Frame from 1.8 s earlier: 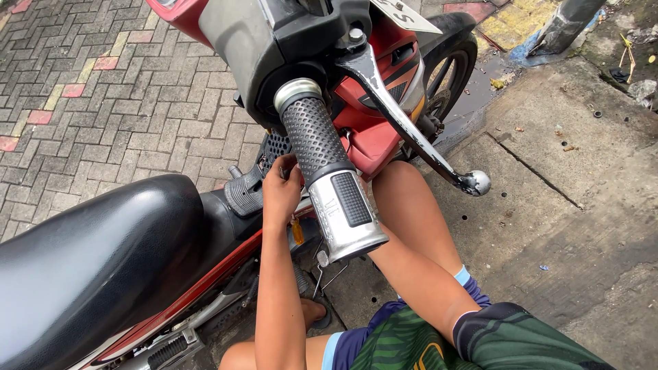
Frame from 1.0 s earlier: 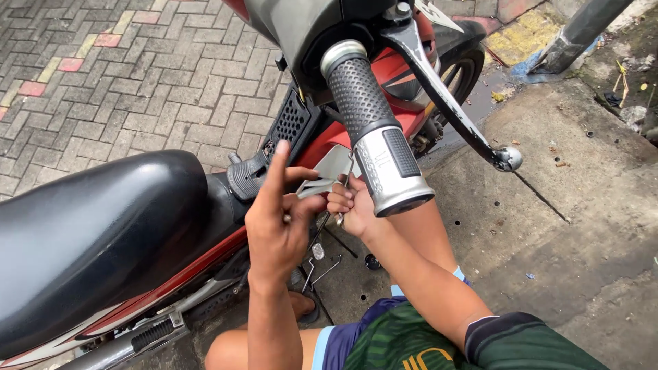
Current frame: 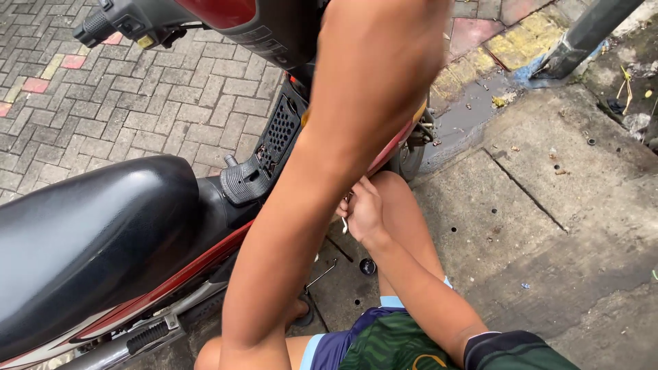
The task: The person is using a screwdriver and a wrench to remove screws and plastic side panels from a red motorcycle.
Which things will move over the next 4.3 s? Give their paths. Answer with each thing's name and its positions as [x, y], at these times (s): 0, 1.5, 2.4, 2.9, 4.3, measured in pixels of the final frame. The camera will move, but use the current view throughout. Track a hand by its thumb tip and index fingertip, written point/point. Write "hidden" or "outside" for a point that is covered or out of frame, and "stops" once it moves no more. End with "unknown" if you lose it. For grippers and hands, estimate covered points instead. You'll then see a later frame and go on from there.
silver offset ring wrench: [347, 209] [336, 134] [329, 155] [338, 169] [333, 150]
yellow-handled screwdriver: [305, 118] [248, 198] hidden hidden hidden
motorcycle handlebar: [257, 18] [249, 40] stops
left hand: [409, 11]/[426, 21] [306, 139]/[323, 115] [311, 136]/[326, 117] [303, 159]/[315, 141] [273, 189]/[285, 174]
right hand: [346, 182]/[352, 181] [343, 123]/[347, 120] [343, 139]/[327, 138] [351, 151]/[337, 158] [349, 137]/[342, 136]

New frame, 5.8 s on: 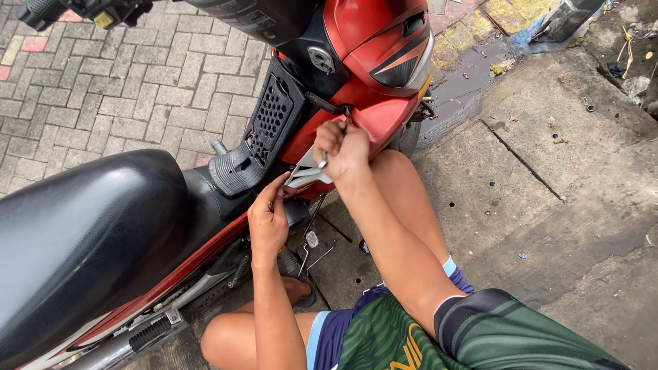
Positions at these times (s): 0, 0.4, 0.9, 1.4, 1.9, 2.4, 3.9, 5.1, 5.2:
silver offset ring wrench: [334, 140] [335, 150] [338, 133] [329, 149] [335, 127] [333, 151] [337, 151] [338, 136] [341, 125]
left hand: [278, 189]/[289, 173] [283, 193]/[296, 176] [282, 192]/[294, 176] [278, 199]/[290, 182] [272, 203]/[284, 186] [281, 204]/[292, 189] [290, 218]/[302, 201] [282, 178]/[294, 162] [278, 184]/[289, 169]
right hand: [347, 122]/[342, 125] [347, 129]/[335, 141] [347, 114]/[351, 119] [345, 129]/[331, 142] [352, 110]/[351, 113] [348, 128]/[335, 144] [349, 128]/[338, 143] [346, 115]/[350, 121] [350, 109]/[355, 117]

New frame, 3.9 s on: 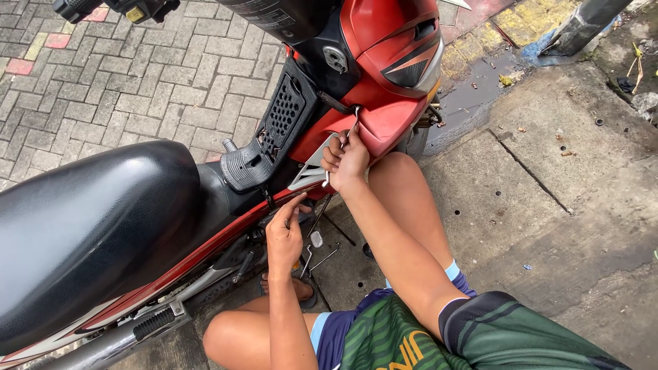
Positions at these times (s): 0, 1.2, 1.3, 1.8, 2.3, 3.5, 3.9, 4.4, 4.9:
silver offset ring wrench: [342, 147] [343, 132] [347, 122] [348, 145] [341, 149] [338, 138] [350, 150] [346, 131] [344, 148]
left hand: [293, 209]/[306, 193] [288, 168]/[300, 154] [284, 174]/[294, 160] [339, 179]/[337, 171] [315, 190]/[304, 180] [284, 195]/[285, 188] [297, 171]/[304, 161] [274, 174]/[285, 160] [273, 187]/[283, 174]
right hand: [355, 126]/[344, 140] [352, 113]/[356, 118] [356, 107]/[361, 115] [355, 127]/[345, 133] [348, 145]/[339, 146] [348, 131]/[340, 130] [356, 139]/[348, 145] [354, 118]/[352, 117] [352, 135]/[343, 142]

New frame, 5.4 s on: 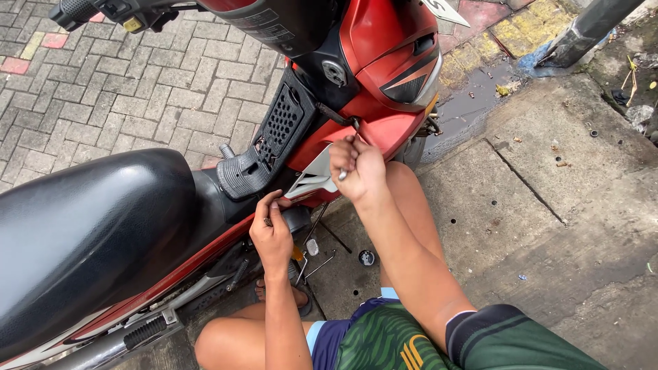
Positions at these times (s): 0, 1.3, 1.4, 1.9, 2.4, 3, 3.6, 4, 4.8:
silver offset ring wrench: [350, 149] [348, 144] [358, 141] [338, 153] [344, 167] [336, 156] [347, 163] [335, 149] [338, 157]
yellow-handled screwdriver: [296, 252] [297, 257] [296, 258] [301, 258] [300, 259] [297, 262] [302, 261] [299, 265] [301, 270]
left hand: [271, 204]/[280, 191] [274, 206]/[285, 194] [273, 205]/[284, 194] [278, 207]/[289, 195] [278, 209]/[289, 196] [271, 215]/[281, 202] [280, 211]/[290, 199] [275, 215]/[285, 202] [276, 221]/[286, 208]
right hand: [352, 138]/[352, 140] [354, 132]/[355, 132] [361, 125]/[368, 132] [346, 142]/[336, 149] [348, 154]/[341, 163] [343, 143]/[333, 150] [352, 150]/[344, 157] [343, 139]/[333, 145] [344, 143]/[335, 151]

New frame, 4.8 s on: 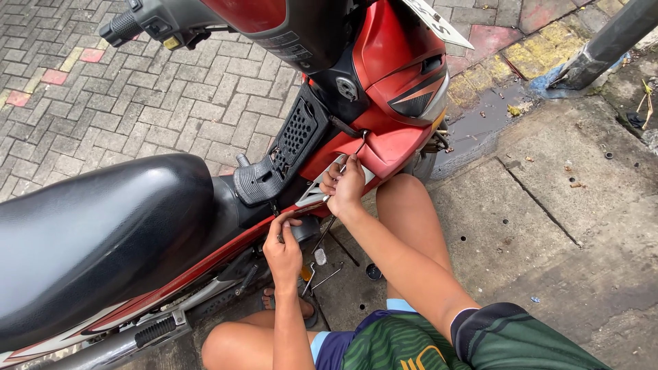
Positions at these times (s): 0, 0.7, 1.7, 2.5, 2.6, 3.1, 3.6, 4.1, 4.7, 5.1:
silver offset ring wrench: [345, 166] [350, 169] [349, 157] [349, 163] [362, 153] [349, 170] [354, 167] [354, 154] [346, 168] [367, 147]
left hand: [285, 225]/[294, 212] [287, 222]/[296, 210] [285, 226]/[296, 214] [287, 231]/[298, 220] [286, 230]/[297, 219] [290, 229]/[301, 218] [291, 229]/[301, 218] [294, 225]/[305, 214] [301, 223]/[313, 212] [291, 229]/[302, 219]
right hand: [352, 154]/[343, 161] [357, 156]/[347, 163] [357, 148]/[351, 147] [356, 152]/[350, 155] [367, 139]/[371, 140] [355, 156]/[346, 166] [358, 153]/[354, 158] [360, 146]/[361, 140] [354, 155]/[342, 164] [367, 140]/[375, 141]

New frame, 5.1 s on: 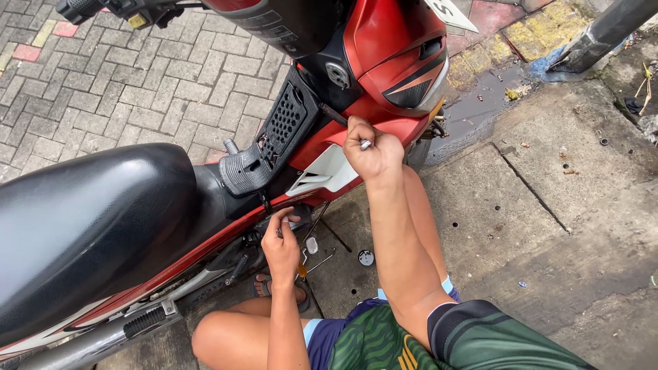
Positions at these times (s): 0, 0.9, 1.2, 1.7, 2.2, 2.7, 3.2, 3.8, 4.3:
silver offset ring wrench: [363, 135] [351, 137] [343, 157] [352, 141] [343, 160] [342, 158] [352, 154] [340, 156] [346, 156]
right hand: [363, 127]/[371, 129] [357, 122]/[363, 124] [352, 142]/[341, 149] [360, 128]/[361, 124] [352, 145]/[340, 154] [350, 143]/[337, 153] [359, 141]/[352, 145] [349, 141]/[336, 150] [354, 140]/[344, 150]

